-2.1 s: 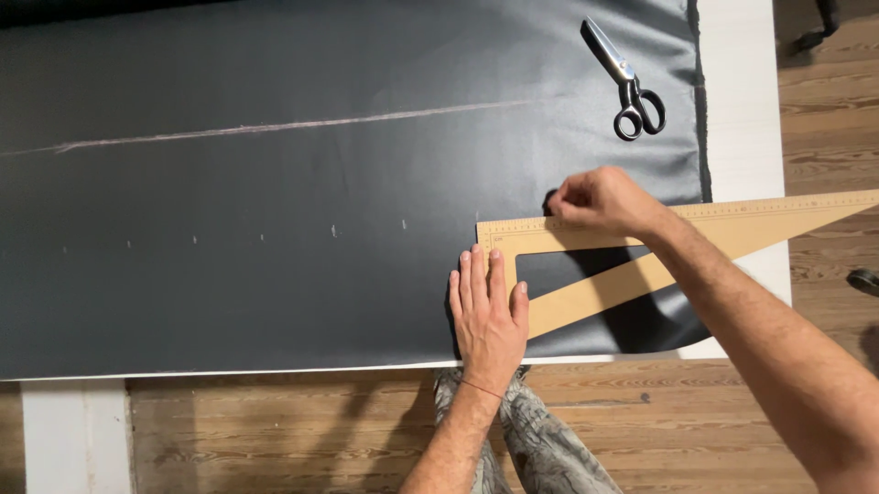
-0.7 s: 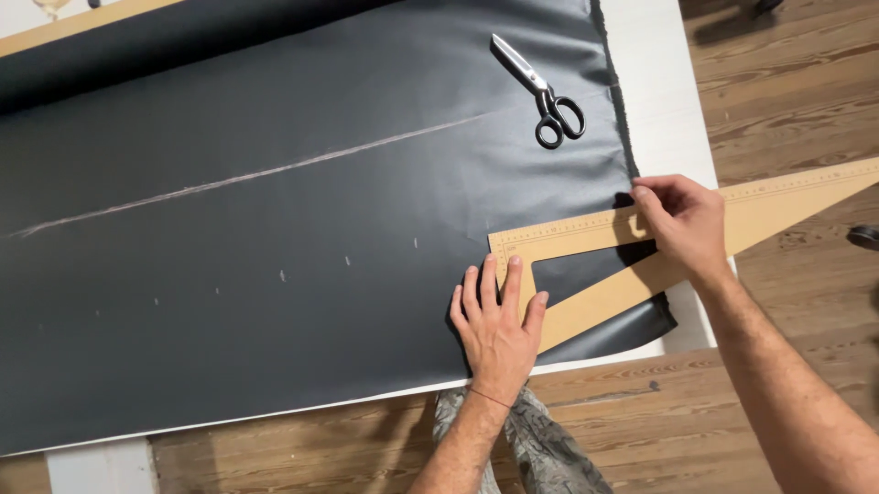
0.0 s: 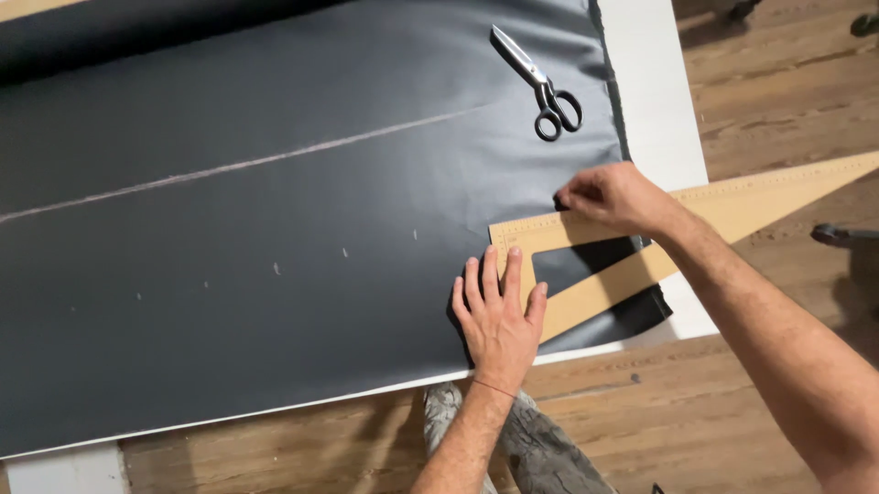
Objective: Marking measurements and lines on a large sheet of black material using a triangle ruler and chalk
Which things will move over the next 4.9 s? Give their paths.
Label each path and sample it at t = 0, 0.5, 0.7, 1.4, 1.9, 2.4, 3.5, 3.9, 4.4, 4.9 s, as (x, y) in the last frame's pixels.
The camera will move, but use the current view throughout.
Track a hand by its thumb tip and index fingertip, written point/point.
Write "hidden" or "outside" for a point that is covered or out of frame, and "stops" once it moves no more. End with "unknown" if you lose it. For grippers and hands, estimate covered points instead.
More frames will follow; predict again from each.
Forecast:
wooden triangle ruler: (657, 247) (660, 245) (619, 268) outside outside outside outside outside outside outside
small piece of chalk: (559, 198) hidden hidden hidden outside hidden hidden hidden hidden hidden
left hand: (545, 282)/(517, 249) (542, 290)/(515, 258) (486, 326)/(441, 286) outside outside outside outside outside outside outside
right hand: (563, 204)/(563, 199) (586, 184)/(585, 179) (651, 245)/(649, 234) (480, 181)/(479, 174) outside outside outside outside outside outside

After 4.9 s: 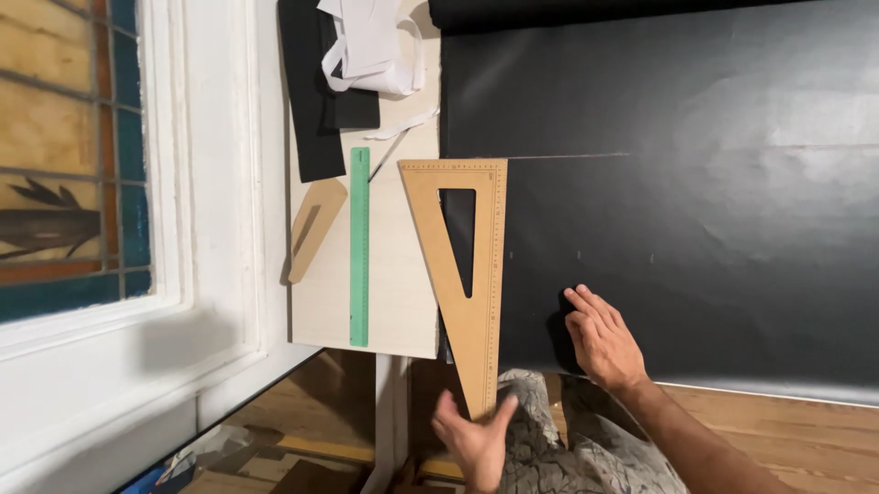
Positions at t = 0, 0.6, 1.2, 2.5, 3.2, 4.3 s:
left hand: (513, 397)/(445, 395) (504, 410)/(487, 430) (513, 402)/(497, 425) (511, 401)/(499, 427) (473, 319)/(434, 289) (496, 248)/(491, 210)
right hand: (569, 324)/(571, 320) (573, 325)/(574, 321) (574, 325)/(574, 321) (572, 324)/(575, 320) (576, 292)/(576, 282) (515, 222)/(520, 227)

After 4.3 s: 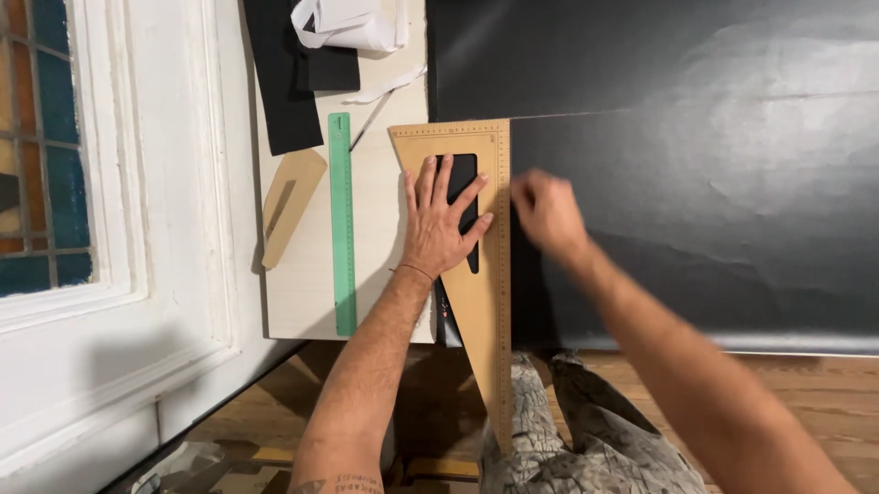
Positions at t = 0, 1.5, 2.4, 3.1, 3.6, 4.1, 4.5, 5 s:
wooden triangle ruler: (478, 274) (461, 281) (565, 274) (565, 278) (568, 277) (562, 273) (557, 275) (566, 275)
small piece of chalk: hidden hidden hidden hidden hidden (591, 104) (584, 113) (663, 176)
left hand: (494, 216)/(487, 174) (488, 289)/(420, 271) (590, 288)/(527, 267) (592, 289)/(527, 271) (607, 292)/(523, 266) (577, 229)/(546, 181) (568, 230)/(542, 183) (576, 229)/(541, 180)
right hand: (511, 189)/(516, 195) (667, 280)/(667, 275) (671, 280)/(673, 275) (673, 280)/(674, 275) (680, 257)/(677, 250) (595, 102)/(593, 100) (589, 116)/(588, 113) (628, 414)/(626, 410)

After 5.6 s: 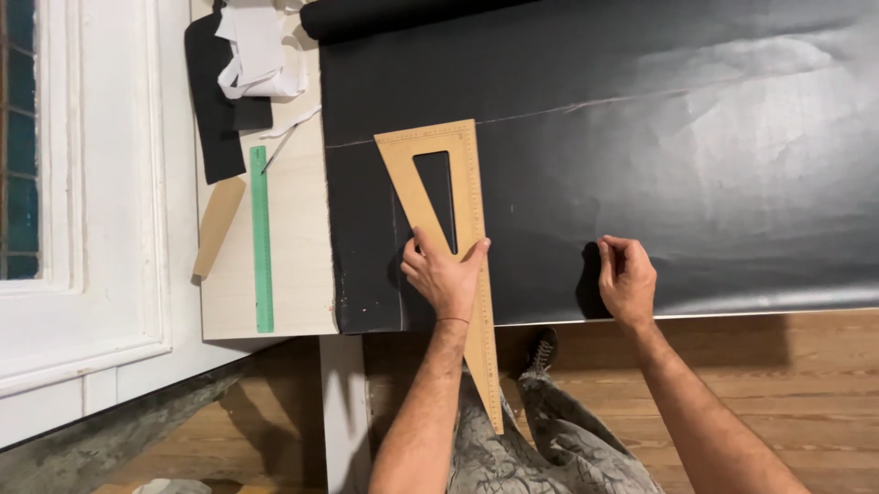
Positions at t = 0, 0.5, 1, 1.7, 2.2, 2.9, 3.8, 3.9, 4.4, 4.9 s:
wooden triangle ruler: (457, 255) (483, 255) (484, 253) (485, 253) (485, 252) (488, 256) (555, 245) (560, 241) (550, 240) (553, 239)
small piece of chalk: (602, 240) (600, 238) (559, 182) (512, 116) hidden hidden hidden hidden (567, 103) (566, 104)
left hand: (487, 245)/(417, 229) (516, 243)/(443, 225) (516, 242)/(443, 225) (499, 237)/(445, 226) (498, 233)/(441, 224) (518, 258)/(444, 242) (591, 251)/(518, 235) (588, 238)/(510, 224) (553, 196)/(499, 160) (556, 197)/(500, 160)
right hand: (605, 242)/(606, 243) (602, 241)/(605, 242) (579, 201)/(582, 197) (514, 119)/(515, 118) (544, 401)/(548, 409) (663, 355)/(661, 349) (672, 205)/(670, 200) (642, 163)/(641, 156) (570, 105)/(569, 100) (570, 106)/(568, 101)

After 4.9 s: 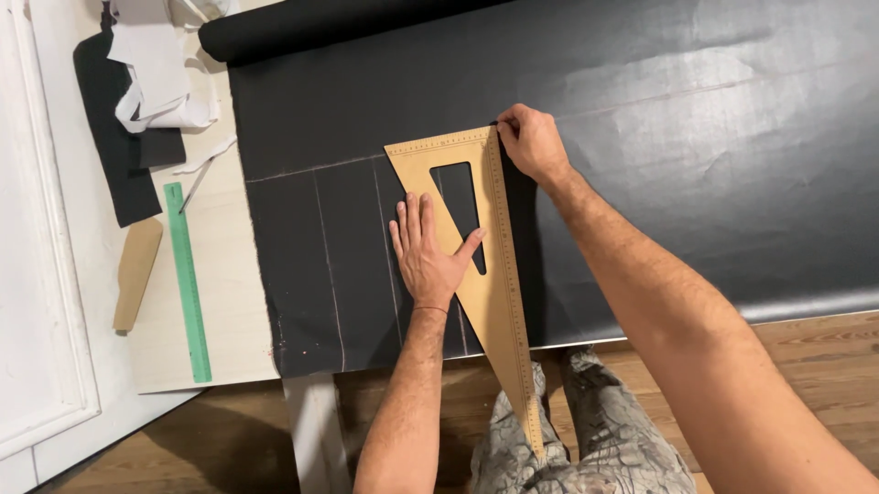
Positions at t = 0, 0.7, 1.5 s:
wooden triangle ruler: (486, 276) (489, 274) (537, 275)
small piece of chalk: (497, 123) (589, 180) (712, 255)
left hand: (487, 232)/(427, 196) (485, 228)/(425, 192) (517, 221)/(474, 200)
right hand: (501, 126)/(499, 120) (556, 415)/(558, 422) (721, 258)/(721, 253)

